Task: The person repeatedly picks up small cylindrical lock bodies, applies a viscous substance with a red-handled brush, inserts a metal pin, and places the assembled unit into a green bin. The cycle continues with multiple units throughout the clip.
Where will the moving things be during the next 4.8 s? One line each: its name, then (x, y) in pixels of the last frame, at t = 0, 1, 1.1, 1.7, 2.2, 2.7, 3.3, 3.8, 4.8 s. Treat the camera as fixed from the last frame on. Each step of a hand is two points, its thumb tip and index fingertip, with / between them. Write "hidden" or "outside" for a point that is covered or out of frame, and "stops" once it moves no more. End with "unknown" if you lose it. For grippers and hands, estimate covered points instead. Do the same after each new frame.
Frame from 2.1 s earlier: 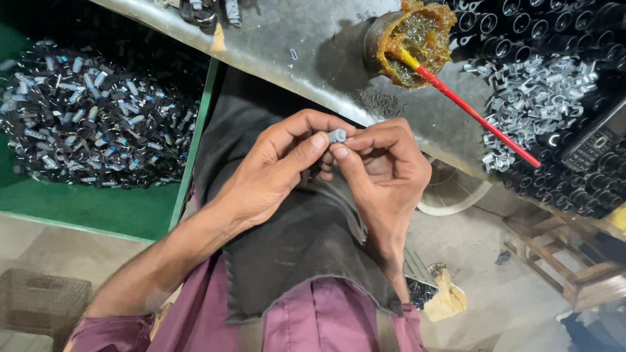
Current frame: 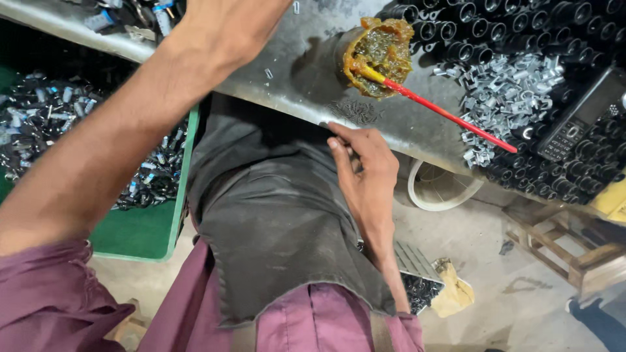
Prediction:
red-handled brush: (438, 110) (438, 110) (438, 110) (438, 110) (438, 110) (461, 121) (428, 111) stops
grey lock cylinder with keys: hidden hidden (266, 54) (317, 145) (320, 149) (338, 68) hidden hidden hidden
grey lock cylinder with keys: hidden hidden (293, 23) (293, 23) (293, 23) (293, 23) (293, 23) (292, 33) (297, 138)
right hand: (334, 143)/(336, 124) (322, 126)/(323, 113) (326, 131)/(326, 121) (322, 159)/(335, 153) (368, 159)/(388, 121) (483, 125)/(483, 113) (340, 146)/(344, 124) (314, 126)/(319, 111) (315, 160)/(321, 155)

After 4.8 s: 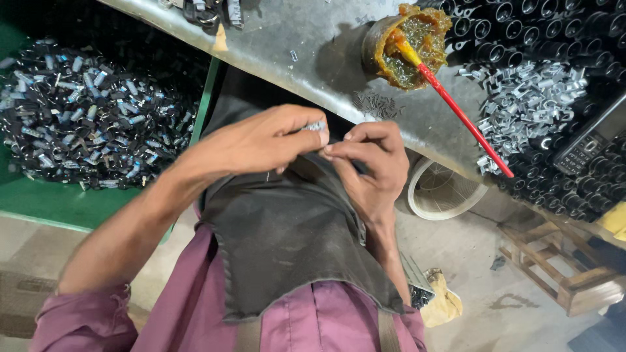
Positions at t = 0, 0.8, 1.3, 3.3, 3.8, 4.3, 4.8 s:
grey lock cylinder with keys: (312, 127) (335, 122) (333, 129) hidden hidden hidden hidden
grey lock cylinder with keys: hidden hidden hidden (319, 2) (322, 131) hidden hidden
left hand: (322, 137)/(314, 148) (322, 133)/(332, 124) (317, 133)/(332, 115) (316, 23)/(318, 2) (307, 140)/(322, 128) (245, 142)/(231, 130) (284, 18)/(277, 4)
right hand: (327, 152)/(335, 147) (338, 137)/(351, 135) (411, 146)/(426, 117) (346, 136)/(351, 142) (330, 145)/(343, 139) (349, 148)/(362, 147) (351, 149)/(354, 150)

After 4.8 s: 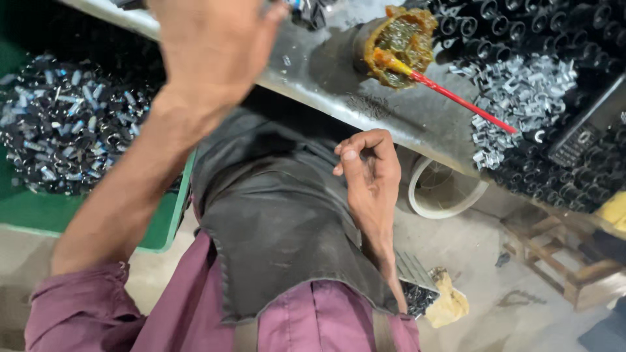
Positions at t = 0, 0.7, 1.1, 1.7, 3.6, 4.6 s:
grey lock cylinder with keys: (296, 8) (297, 115) (314, 136) (324, 153) hidden hidden
left hand: (276, 24)/(267, 11) (294, 111)/(322, 108) (302, 140)/(319, 134) (311, 152)/(331, 148) unknown
right hand: (346, 149)/(350, 150) (334, 151)/(347, 146) (321, 151)/(334, 146) (328, 164)/(351, 147) (329, 123)/(339, 91) (327, 150)/(339, 146)

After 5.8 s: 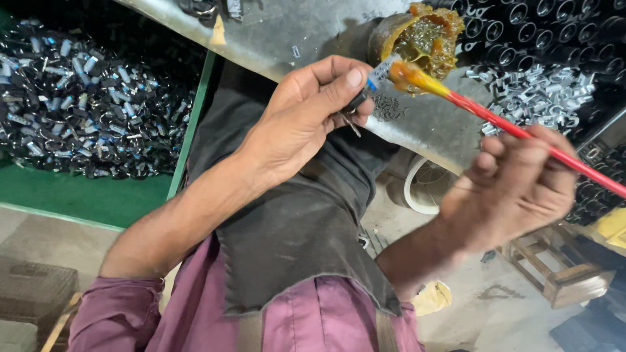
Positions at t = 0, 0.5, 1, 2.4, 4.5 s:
red-handled brush: (516, 131) (488, 102) stops
left hand: (345, 79)/(361, 79) (249, 57)/(247, 29) unknown
right hand: (544, 140)/(537, 131) (457, 123)/(440, 112) (349, 116)/(363, 89) (334, 150)/(346, 144) (340, 123)/(345, 96)

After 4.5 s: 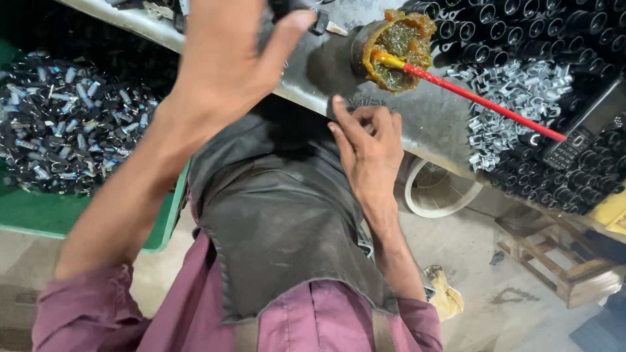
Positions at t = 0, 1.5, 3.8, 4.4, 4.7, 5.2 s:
grey lock cylinder with keys: hidden (312, 16) (270, 21) (308, 134) (315, 141) (322, 142)
right hand: (333, 127)/(336, 101) (345, 150)/(359, 147) (330, 124)/(334, 115) (324, 154)/(340, 154) (325, 152)/(338, 148) (331, 152)/(343, 148)

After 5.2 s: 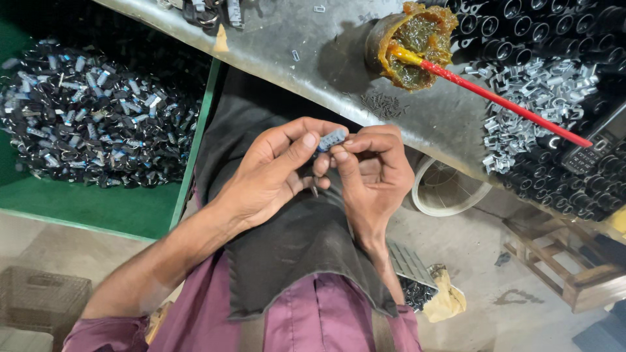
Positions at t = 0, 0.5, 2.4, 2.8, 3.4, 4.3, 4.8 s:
red-handled brush: (493, 98) (493, 98) (493, 98) (493, 98) (493, 98) (511, 125) (469, 110)
grey lock cylinder with keys: hidden hidden outside (326, 134) (338, 137) (370, 67) hidden
left hand: (312, 136)/(337, 134) (322, 140)/(345, 142) (292, 1)/outside (319, 135)/(338, 133) (324, 145)/(340, 137) (334, 78)/(352, 78) (219, 148)/(222, 138)
right hand: (340, 150)/(353, 146) (340, 156)/(362, 146) (357, 129)/(362, 129) (355, 146)/(362, 142) (345, 150)/(356, 147) (519, 123)/(510, 113) (375, 134)/(377, 118)

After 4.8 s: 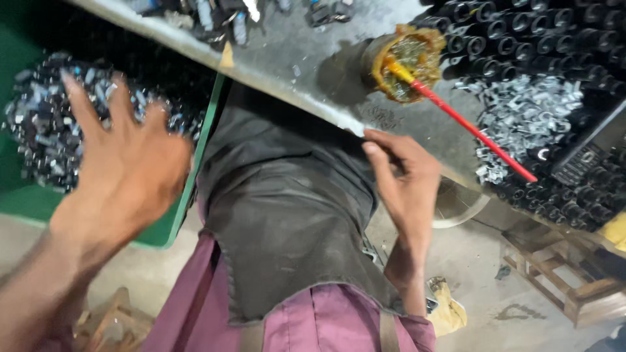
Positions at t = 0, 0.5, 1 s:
grey lock cylinder with keys: (331, 13) (326, 90) (322, 148)
right hand: (371, 145)/(373, 129) (334, 132)/(338, 123) (334, 163)/(347, 157)

